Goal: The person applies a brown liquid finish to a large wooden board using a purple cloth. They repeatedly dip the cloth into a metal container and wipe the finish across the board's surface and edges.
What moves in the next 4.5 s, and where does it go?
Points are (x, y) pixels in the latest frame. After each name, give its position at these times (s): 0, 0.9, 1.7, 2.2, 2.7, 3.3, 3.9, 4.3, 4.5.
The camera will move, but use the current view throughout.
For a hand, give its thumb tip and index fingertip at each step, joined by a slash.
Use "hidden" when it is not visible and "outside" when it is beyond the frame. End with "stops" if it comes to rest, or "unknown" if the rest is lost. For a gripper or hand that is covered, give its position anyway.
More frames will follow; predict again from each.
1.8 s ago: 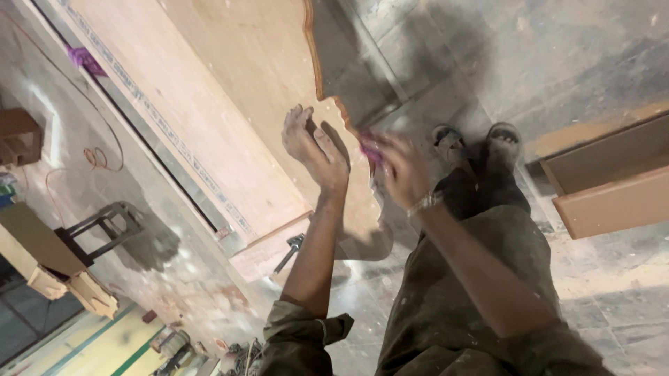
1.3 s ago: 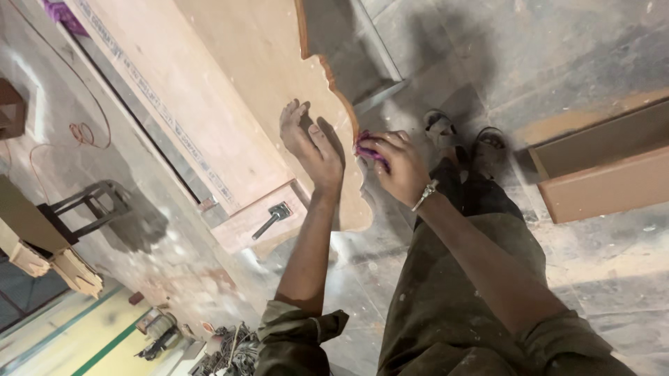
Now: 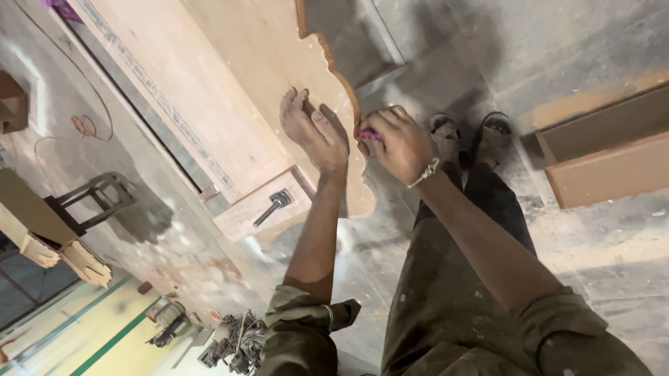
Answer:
purple striped cloth: (369, 136) (385, 141) (377, 175) (374, 178) (391, 179) (385, 202) (349, 218) (315, 224) (329, 216)
left hand: (319, 110)/(306, 91) (323, 112)/(310, 94) (323, 120)/(317, 99) (343, 163)/(337, 143) (347, 170)/(337, 146) (354, 171)/(347, 146) (319, 239)/(334, 219) (276, 245)/(285, 227) (273, 233)/(280, 216)
right hand: (376, 139)/(368, 129) (385, 150)/(383, 132) (375, 175)/(379, 164) (377, 186)/(372, 179) (386, 182)/(382, 166) (387, 211)/(392, 194) (341, 225)/(354, 219) (314, 230)/(323, 226) (319, 222)/(327, 221)

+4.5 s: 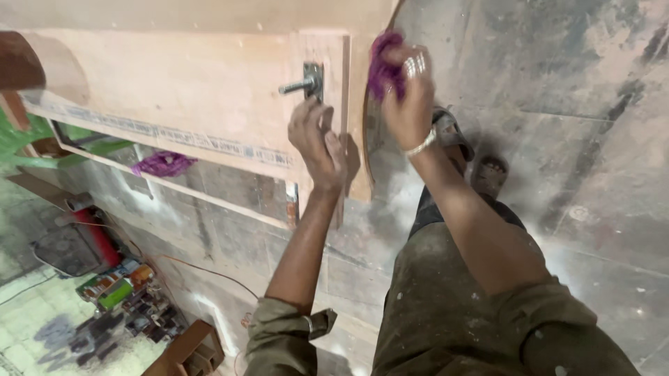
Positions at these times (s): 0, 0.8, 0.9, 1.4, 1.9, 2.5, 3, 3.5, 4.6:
purple striped cloth: (386, 66) (356, 197) (358, 180) (349, 201) (379, 44) (351, 173) (345, 190) (332, 139) (160, 175)
left hand: (334, 130)/(328, 110) (303, 136)/(298, 109) (299, 135)/(296, 108) (300, 141)/(302, 111) (303, 139)/(307, 111) (276, 147)/(276, 127) (269, 156)/(266, 141) (267, 127)/(257, 110) (147, 166)/(135, 157)
right hand: (388, 94)/(388, 72) (353, 193)/(359, 182) (358, 168)/(361, 163) (349, 188)/(354, 182) (388, 48)/(378, 36) (367, 196)/(349, 173) (354, 206)/(332, 184) (348, 169)/(332, 148) (145, 162)/(158, 161)

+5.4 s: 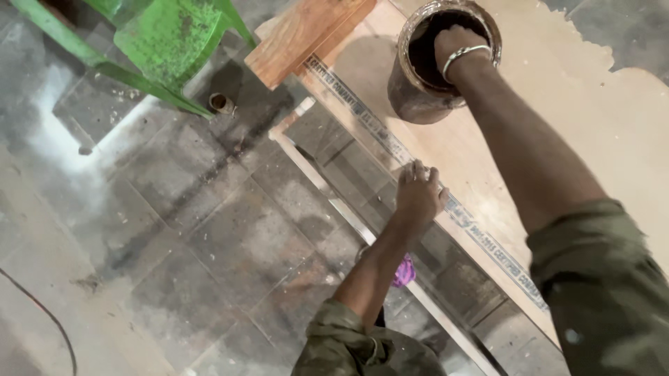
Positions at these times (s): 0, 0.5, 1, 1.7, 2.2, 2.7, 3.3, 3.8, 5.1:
purple striped cloth: (547, 203) (480, 72) (490, 112) outside outside outside outside outside outside
left hand: (444, 189)/(431, 167) (444, 182)/(431, 165) (435, 220)/(432, 205) outside outside outside outside outside outside
right hand: (439, 54)/(442, 51) (493, 52)/(476, 49) (496, 121)/(497, 95) outside outside outside outside outside outside

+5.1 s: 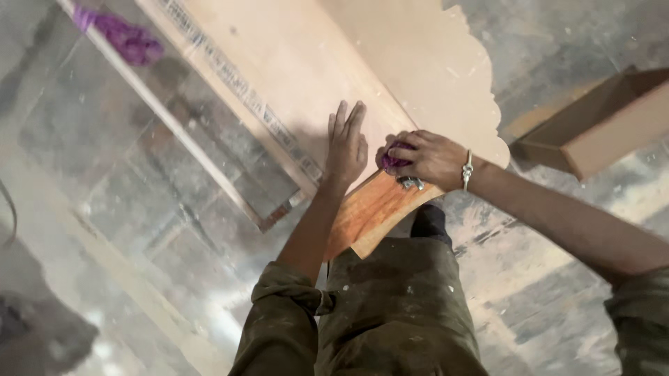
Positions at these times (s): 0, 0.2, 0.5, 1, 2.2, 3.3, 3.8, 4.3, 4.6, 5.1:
purple striped cloth: (396, 157) (431, 135) (400, 149) (334, 211) (391, 123) (441, 138) (444, 149) (403, 174) (365, 201) (333, 238)
left hand: (361, 137)/(361, 106) (340, 153)/(331, 128) (321, 184)/(310, 169) (265, 223)/(253, 213) (389, 239)/(374, 235) (517, 186)/(502, 192) (518, 186)/(502, 192) (501, 190)/(486, 193) (478, 193)/(465, 196) (493, 196)/(484, 198)
right hand: (430, 173)/(397, 169) (448, 153)/(421, 154) (407, 148)/(392, 153) (342, 197)/(327, 212) (405, 107)/(383, 127) (448, 145)/(443, 147) (446, 146)/(431, 135) (438, 159)/(438, 164) (404, 162)/(401, 177) (345, 224)/(341, 230)

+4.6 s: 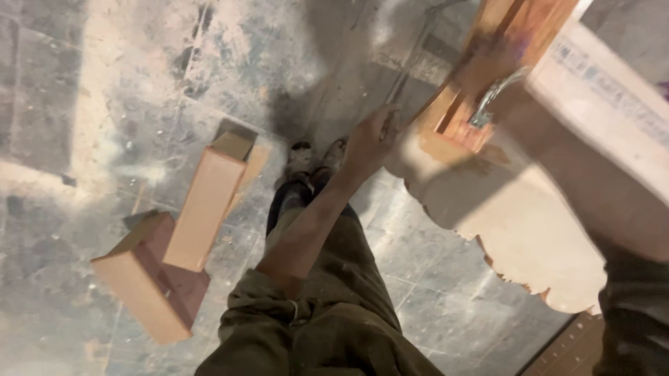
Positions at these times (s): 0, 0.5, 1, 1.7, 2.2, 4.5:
purple striped cloth: (509, 47) outside (401, 138) (391, 146) (473, 231) (622, 293)
left hand: (396, 120)/(395, 107) (361, 119)/(359, 109) (350, 131)/(352, 117) (362, 152)/(361, 137) (382, 205)/(378, 187) (622, 290)/(630, 283)
right hand: (470, 112)/(458, 90) outside (399, 164)/(396, 141) (378, 173)/(379, 151) (460, 247)/(465, 226) (605, 297)/(621, 290)

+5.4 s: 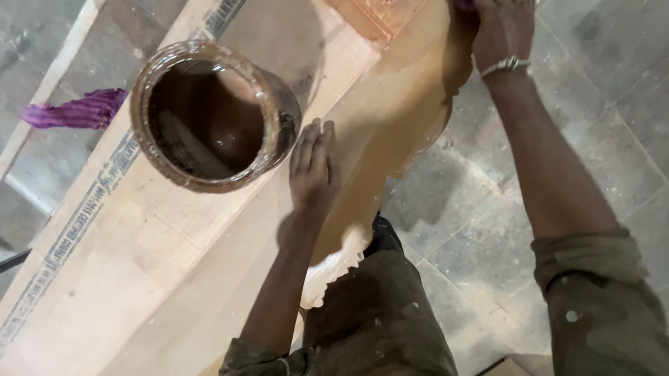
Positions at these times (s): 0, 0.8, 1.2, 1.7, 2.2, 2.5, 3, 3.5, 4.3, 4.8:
purple striped cloth: (465, 5) (377, 178) (315, 289) (332, 250) (217, 361) outside outside (237, 363) (436, 44) (357, 134)
left hand: (324, 157)/(326, 128) (308, 195)/(302, 167) (242, 303)/(236, 285) (235, 353)/(226, 340) outside outside outside outside (246, 269)/(232, 252) (201, 321)/(192, 307)
right hand: (486, 14)/(472, 1) (391, 196)/(366, 190) (324, 312)/(304, 302) (343, 268)/(322, 259) (236, 373)/outside outside outside (252, 374)/(230, 372) (448, 52)/(441, 30) (369, 141)/(362, 127)

